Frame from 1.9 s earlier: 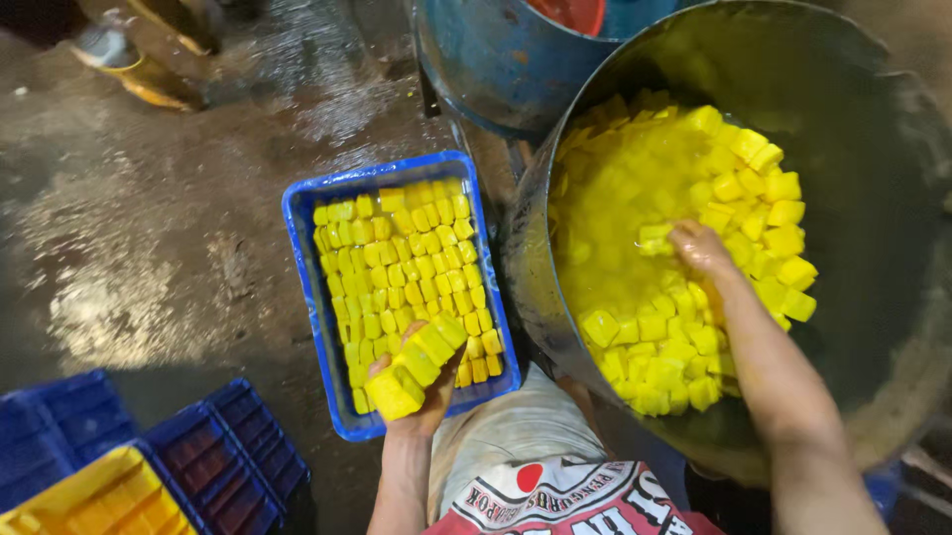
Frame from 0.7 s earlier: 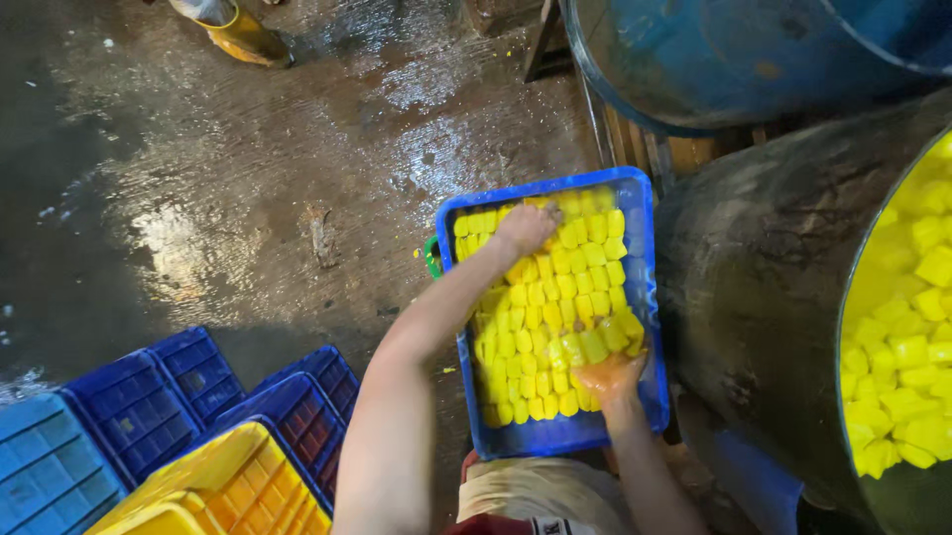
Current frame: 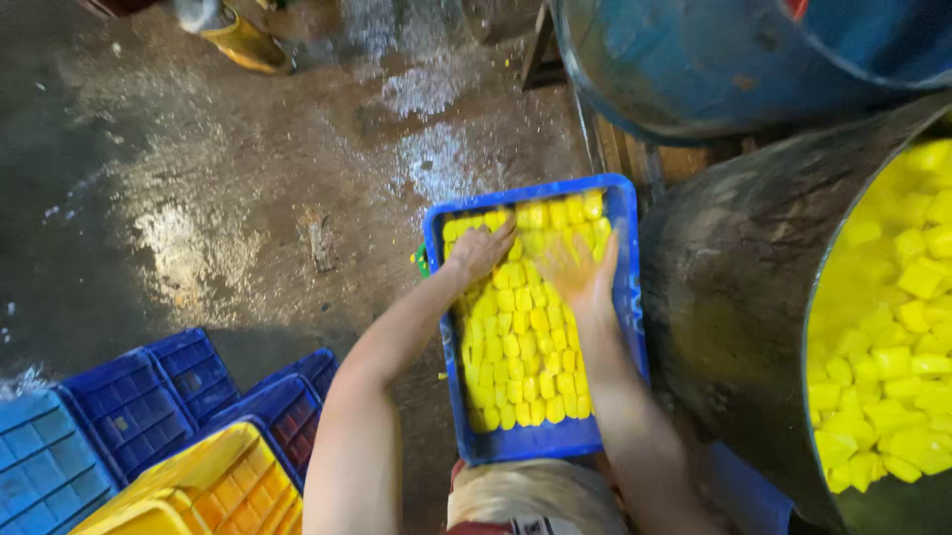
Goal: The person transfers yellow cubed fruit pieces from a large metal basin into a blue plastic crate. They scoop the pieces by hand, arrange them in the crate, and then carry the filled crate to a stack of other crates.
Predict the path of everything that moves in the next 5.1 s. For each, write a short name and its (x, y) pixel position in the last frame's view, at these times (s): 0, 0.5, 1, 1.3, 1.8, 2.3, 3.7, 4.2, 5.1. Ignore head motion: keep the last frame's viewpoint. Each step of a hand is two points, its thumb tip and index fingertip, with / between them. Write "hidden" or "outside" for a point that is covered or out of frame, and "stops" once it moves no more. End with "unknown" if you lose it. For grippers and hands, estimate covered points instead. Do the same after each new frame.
handful of yellow cubes: hidden hidden hidden (639, 294) (671, 214) (848, 203) (527, 397) (513, 401) (497, 404)
handful of yellow cubes: hidden hidden hidden (749, 289) (746, 314) (743, 338) (604, 389) (603, 392) (606, 399)
left hand: (494, 255)/(512, 233) (571, 233)/(570, 212) (757, 279)/(748, 265) (681, 292)/(665, 286) (711, 219)/(715, 207) (855, 223)/(842, 187) (533, 408)/(537, 387) (517, 405)/(504, 388) (544, 398)/(548, 384)
right hand: (613, 241)/(571, 235) (849, 435)/(830, 422) (730, 302)/(729, 278) (773, 290)/(755, 273) (787, 237)/(795, 232) (742, 325)/(731, 314) (585, 387)/(598, 369) (590, 396)/(602, 372) (597, 404)/(605, 377)

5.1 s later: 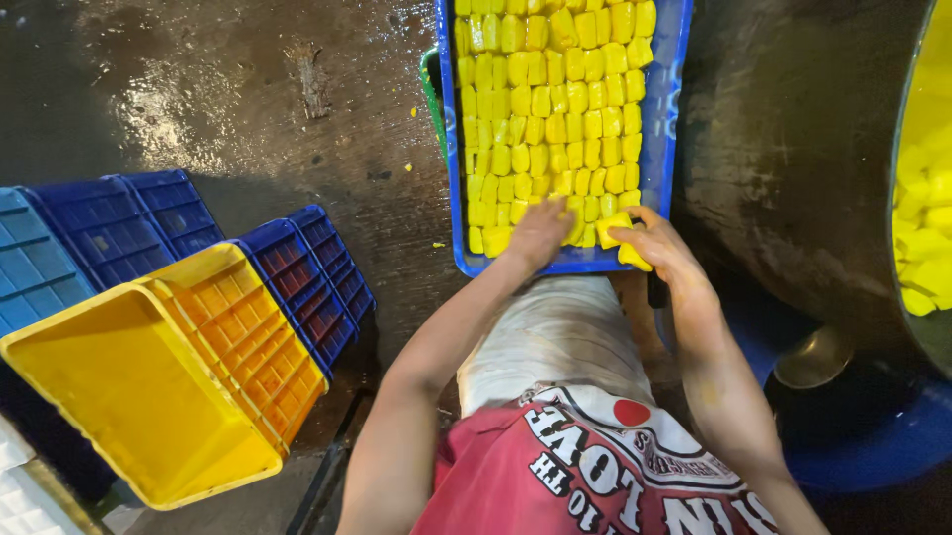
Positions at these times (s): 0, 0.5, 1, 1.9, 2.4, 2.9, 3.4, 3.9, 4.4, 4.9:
handful of yellow cubes: hidden hidden hidden hidden hidden (776, 56) outside (552, 205) (522, 232) (525, 231)
handful of yellow cubes: hidden hidden hidden (797, 123) (853, 107) (922, 88) (885, 147) (827, 238) (608, 234) (619, 221)
left hand: (554, 232)/(560, 219) (560, 256)/(558, 234) (619, 252)/(606, 236) (739, 216)/(737, 200) (800, 99)/(775, 95) (744, 102)/(742, 92) outside (570, 210)/(558, 189) (527, 175)/(528, 182) (556, 220)/(552, 191)
right hand: (613, 233)/(624, 213) (597, 229)/(612, 204) (838, 296)/(840, 278) (794, 132)/(797, 109) (860, 30)/(846, 40) (913, 96)/(885, 72) (842, 153)/(835, 123) (806, 249)/(790, 193) (602, 235)/(607, 212) (613, 205)/(627, 183)

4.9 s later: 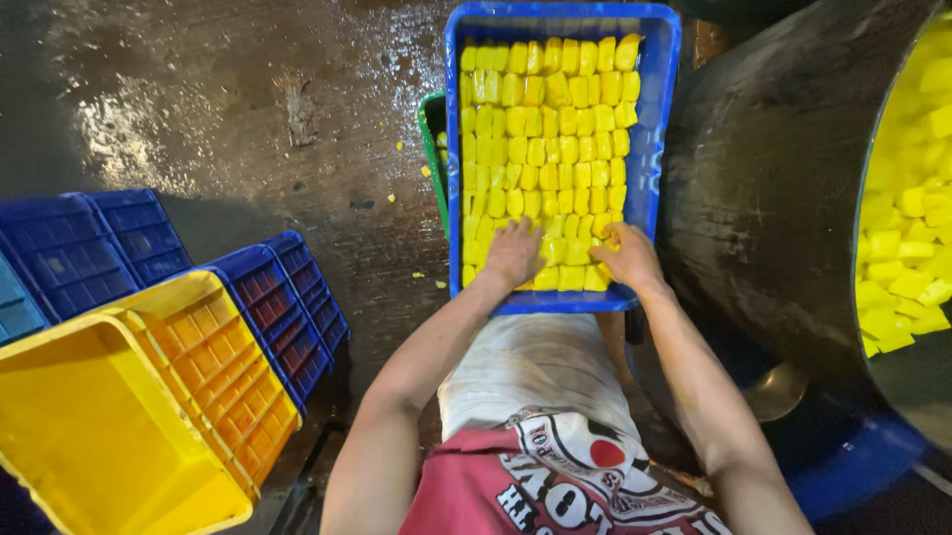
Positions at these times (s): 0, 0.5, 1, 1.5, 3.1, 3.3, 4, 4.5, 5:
handful of yellow cubes: hidden hidden hidden hidden outside (586, 151) (518, 231) (519, 247) (508, 247)
handful of yellow cubes: hidden hidden hidden (765, 185) (915, 185) (909, 201) (604, 234) (638, 264) (617, 219)
left hand: (540, 265)/(536, 238) (537, 265)/(543, 248) (925, 198)/outside (704, 256)/(703, 251) outside (603, 173)/(581, 129) (521, 204)/(514, 203) (518, 245)/(519, 227) (583, 239)/(591, 216)
right hand: (592, 252)/(605, 233) (766, 320)/(776, 310) (783, 206)/(785, 185) (810, 181)/(802, 175) (939, 149)/(931, 129) outside (597, 224)/(597, 215) (638, 238)/(630, 239) (612, 224)/(622, 194)

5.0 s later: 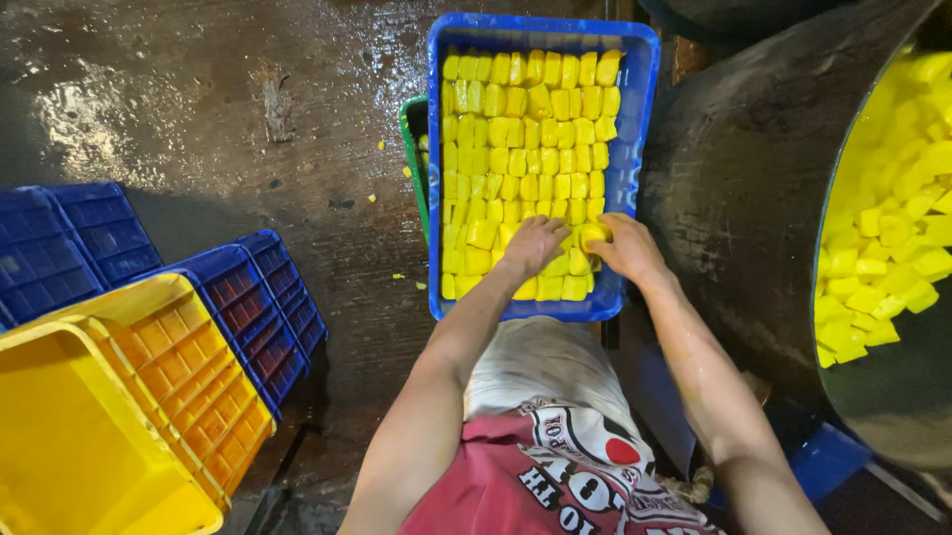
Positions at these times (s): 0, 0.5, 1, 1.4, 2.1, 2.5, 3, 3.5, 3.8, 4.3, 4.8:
handful of yellow cubes: hidden hidden hidden hidden (700, 175) (743, 184) (805, 197) (585, 180) (512, 217) (503, 223) (484, 222)
handful of yellow cubes: hidden hidden hidden hidden hidden (835, 143) (807, 171) (860, 170) (850, 248) (542, 249) (581, 220)
left hand: (561, 255)/(568, 233) (590, 249)/(602, 227) (626, 254)/(627, 237) (762, 230)/(764, 199) (722, 162)/(693, 187) (741, 237)/(736, 214) (814, 208)/(802, 188) (585, 159)/(586, 141) (517, 201)/(516, 180) (498, 231)/(507, 205) (488, 210)/(476, 195)
right hand: (588, 243)/(598, 214) (724, 387)/(721, 352) (907, 295)/(907, 280) (728, 204)/(729, 184) (795, 120)/(820, 107) (844, 132)/(837, 129) (804, 186)/(814, 158) (867, 164)/(844, 150) (849, 293)/(834, 251) (545, 264)/(544, 243) (571, 194)/(585, 188)

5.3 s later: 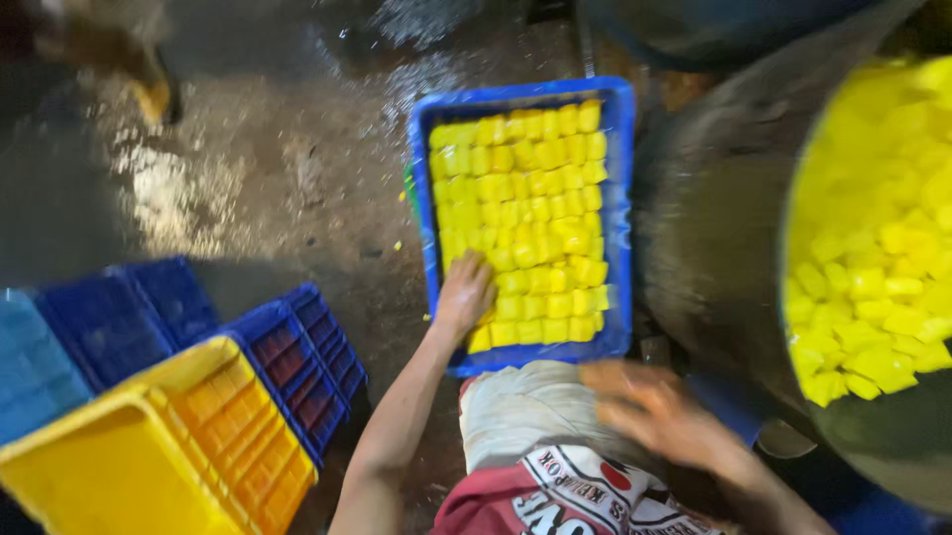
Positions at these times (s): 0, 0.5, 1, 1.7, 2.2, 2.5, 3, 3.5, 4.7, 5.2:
handful of yellow cubes: hidden hidden hidden (842, 242) (808, 285) (784, 314) (536, 293) (491, 240) (482, 243) hidden
handful of yellow cubes: hidden hidden (831, 190) (927, 181) (810, 216) (707, 143) (865, 201) (560, 233) (559, 230) hidden
left hand: (489, 283)/(486, 268) (905, 215)/(930, 172) (698, 219)/(685, 213) (791, 255)/(782, 253) (714, 313)/(709, 297) (775, 306)/(768, 284) (512, 232)/(518, 210) (501, 224)/(492, 215) (566, 294)/(577, 276) (702, 224)/(721, 216)
right hand: (610, 416)/(596, 389) (787, 231)/(800, 214) (852, 156)/(837, 168) (947, 175)/(918, 154) (803, 222)/(781, 211) (710, 143)/(710, 136) (866, 216)/(849, 188) (544, 250)/(555, 221) (585, 266)/(589, 234) (806, 250)/(809, 239)

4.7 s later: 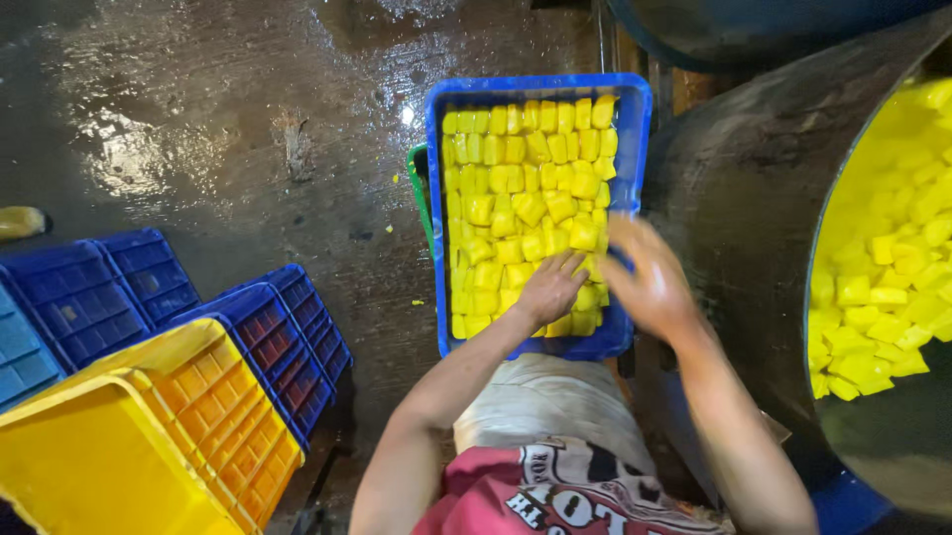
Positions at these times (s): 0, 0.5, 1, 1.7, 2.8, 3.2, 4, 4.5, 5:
handful of yellow cubes: hidden hidden hidden hidden (829, 123) (888, 253) (516, 190) (506, 179) (506, 179)
handful of yellow cubes: hidden hidden hidden (791, 254) (768, 241) (699, 224) (576, 194) (636, 210) (587, 182)
left hand: (570, 294)/(581, 277) (736, 239)/(757, 232) (695, 230)/(686, 226) (693, 247)/(678, 245) (803, 141)/(767, 122) (845, 235)/(846, 192) (523, 179)/(510, 169) (591, 197)/(601, 175) (565, 237)/(571, 214)
right hand: (602, 271)/(608, 239) (807, 262)/(810, 251) (714, 255)/(720, 240) (791, 241)/(767, 225) (772, 201)/(747, 188) (781, 170)/(759, 153) (577, 171)/(569, 175) (629, 198)/(637, 187) (593, 198)/(598, 173)

